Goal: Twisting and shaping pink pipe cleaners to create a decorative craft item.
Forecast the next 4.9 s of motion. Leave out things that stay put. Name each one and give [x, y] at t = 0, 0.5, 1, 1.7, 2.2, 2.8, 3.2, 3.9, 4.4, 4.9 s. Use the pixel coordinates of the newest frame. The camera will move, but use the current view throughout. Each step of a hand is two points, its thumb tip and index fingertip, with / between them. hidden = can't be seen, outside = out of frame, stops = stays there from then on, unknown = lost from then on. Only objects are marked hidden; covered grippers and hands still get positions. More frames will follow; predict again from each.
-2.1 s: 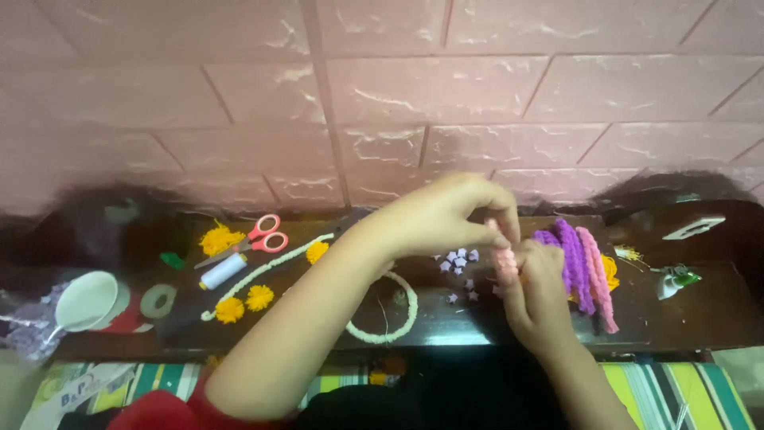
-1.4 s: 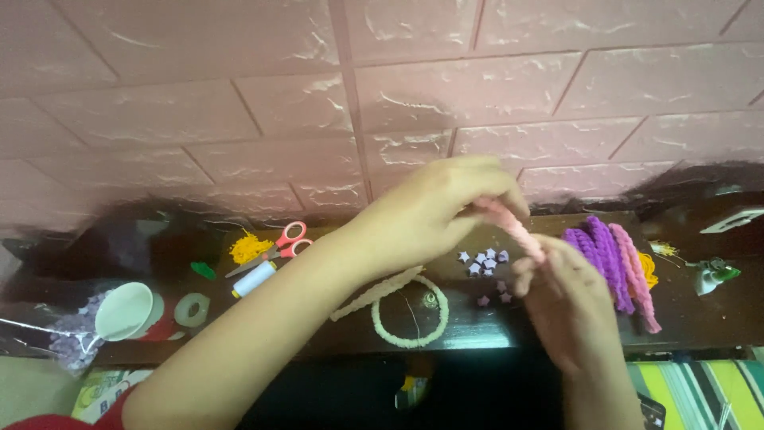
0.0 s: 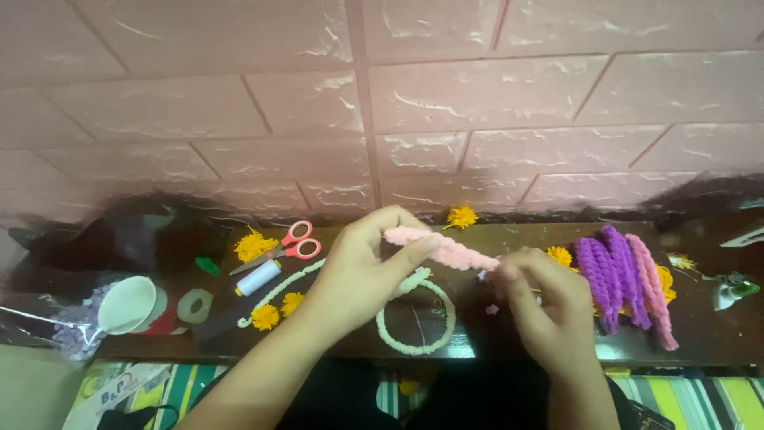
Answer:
pink pipe cleaner: [444, 248] [440, 253] [456, 271] [442, 263] [454, 272] [447, 272] [446, 275] [463, 298] [431, 264] [421, 275]
left hand: [436, 240]/[426, 250] [434, 241]/[430, 244] [452, 263]/[453, 260] [442, 255]/[440, 264] [450, 264]/[450, 265] [447, 269]/[447, 270] [450, 281]/[443, 277] [440, 308]/[460, 297] [433, 256]/[427, 249] [459, 278]/[458, 295]
right hand: [506, 267]/[497, 287] [489, 282]/[479, 302] [485, 308]/[486, 326] [457, 302]/[457, 302] [469, 323]/[467, 340] [456, 316]/[463, 312] [462, 304]/[469, 305] [457, 333]/[469, 321] [470, 298]/[469, 281] [473, 286]/[467, 279]

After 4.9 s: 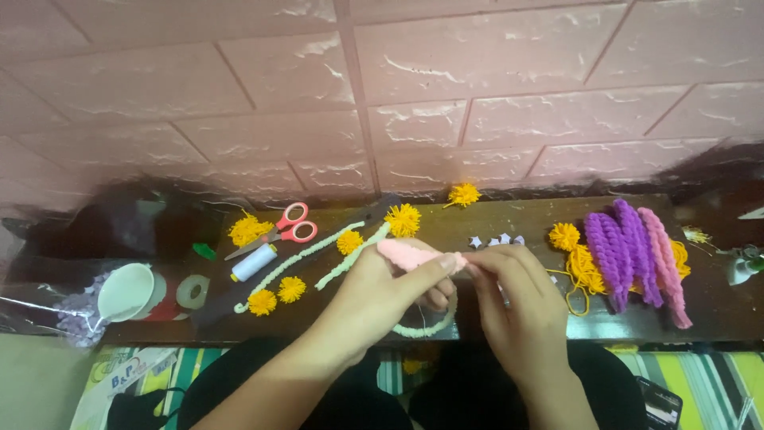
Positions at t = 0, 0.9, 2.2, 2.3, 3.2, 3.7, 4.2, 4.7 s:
pink pipe cleaner: [418, 257] [412, 263] [432, 268] [431, 259] [416, 257] [393, 225] [471, 269] [404, 250]
left hand: [458, 259]/[458, 277] [442, 271]/[444, 280] [454, 275]/[458, 280] [446, 264]/[448, 273] [410, 227]/[412, 224] [380, 212]/[369, 217] [464, 291]/[456, 286] [391, 214]/[375, 225]
right hand: [474, 267]/[467, 259] [454, 284]/[452, 265] [485, 333]/[494, 348] [468, 322]/[480, 340] [516, 263]/[508, 296] [485, 296]/[495, 335] [464, 289]/[465, 287] [467, 357]/[462, 344]

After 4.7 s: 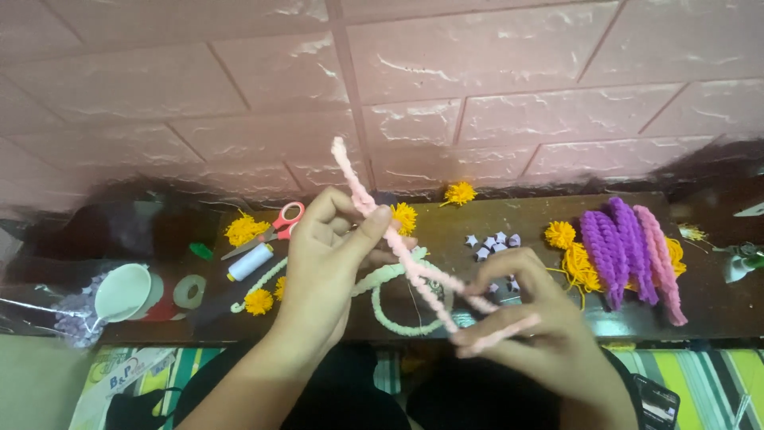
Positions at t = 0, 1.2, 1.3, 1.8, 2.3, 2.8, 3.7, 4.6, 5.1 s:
pink pipe cleaner: [400, 248] [446, 266] [442, 266] [427, 248] [478, 284] [483, 279] [435, 268] [469, 264] [425, 267]
left hand: [387, 213]/[371, 224] [430, 254]/[428, 244] [429, 252]/[427, 245] [421, 244]/[419, 236] [461, 329]/[455, 324] [449, 325]/[443, 336] [403, 243]/[394, 236] [445, 296]/[447, 259] [442, 287]/[440, 293]
right hand: [463, 355]/[458, 342] [464, 305]/[469, 318] [452, 306]/[457, 320] [469, 296]/[456, 296] [484, 280]/[492, 293] [495, 267]/[503, 305] [503, 304]/[504, 320] [488, 287]/[474, 278] [443, 324]/[464, 337]

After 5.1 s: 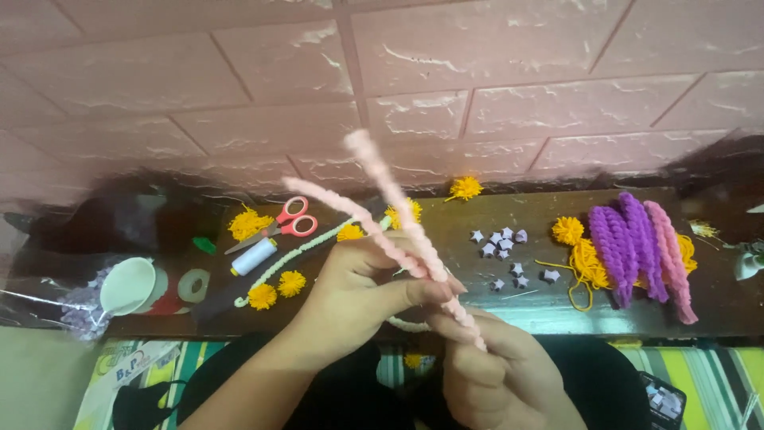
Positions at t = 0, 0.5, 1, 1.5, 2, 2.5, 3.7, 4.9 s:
pink pipe cleaner: [430, 265] [437, 252] [457, 274] [438, 271] [443, 264] [454, 261] [462, 273] [431, 300]
left hand: [448, 286]/[446, 292] [445, 271]/[448, 260] [448, 270]/[455, 267] [444, 278]/[445, 277] [454, 288]/[448, 280] [444, 273]/[451, 262] [456, 288]/[461, 283] [460, 301]/[466, 286]
right hand: [447, 322]/[470, 336] [477, 294]/[463, 298] [464, 300]/[477, 320] [475, 320]/[464, 316] [471, 332]/[462, 324] [504, 287]/[488, 307] [491, 287]/[482, 278] [469, 327]/[472, 328]

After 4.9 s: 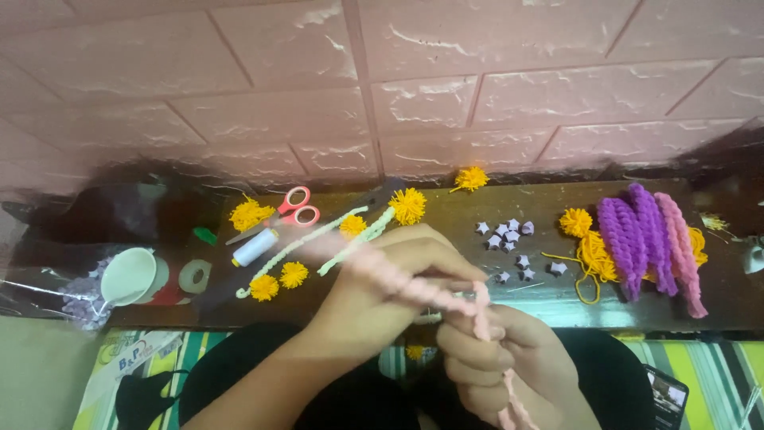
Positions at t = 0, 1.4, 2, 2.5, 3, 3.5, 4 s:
pink pipe cleaner: [436, 295] [485, 213] [518, 272] [523, 215] [573, 213] [628, 261] [671, 281]
pink pipe cleaner: [487, 340] [652, 199] [650, 216] stops
left hand: [467, 297]/[473, 281] [415, 233]/[419, 245] [438, 268]/[444, 273] [433, 254]/[469, 257] [444, 293]/[442, 303] [455, 343]/[442, 361] [459, 367]/[439, 371]
right hand: [475, 322]/[478, 324] [630, 251]/[656, 233] [595, 286]/[576, 253] [701, 164]/[644, 156] [725, 127]/[667, 143] outside outside

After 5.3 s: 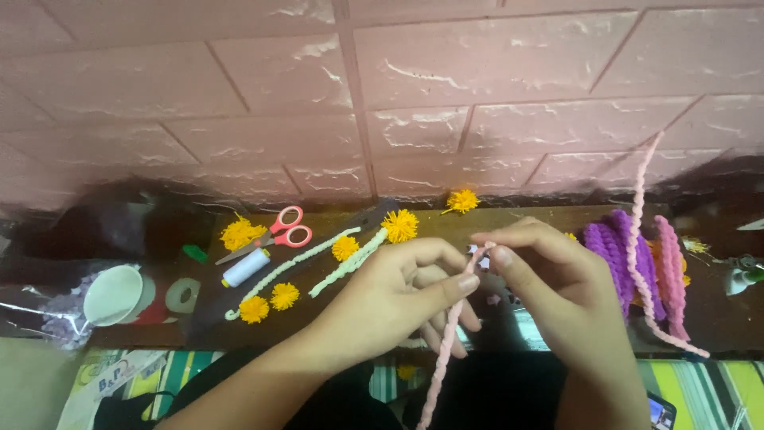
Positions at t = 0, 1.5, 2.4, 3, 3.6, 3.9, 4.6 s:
pink pipe cleaner: [449, 334] [438, 328] [441, 336] [419, 343] [399, 346] [430, 347] [448, 302]
left hand: [476, 282]/[478, 285] [452, 262]/[476, 245] [457, 274]/[464, 271] [460, 278]/[460, 285] [461, 285]/[460, 294] [466, 284]/[467, 296] [455, 260]/[454, 256]
right hand: [492, 254]/[474, 243] [465, 267]/[468, 240] [461, 272]/[469, 261] [468, 283]/[478, 276] [470, 273]/[475, 275] [476, 277]/[478, 281] [452, 285]/[447, 279]

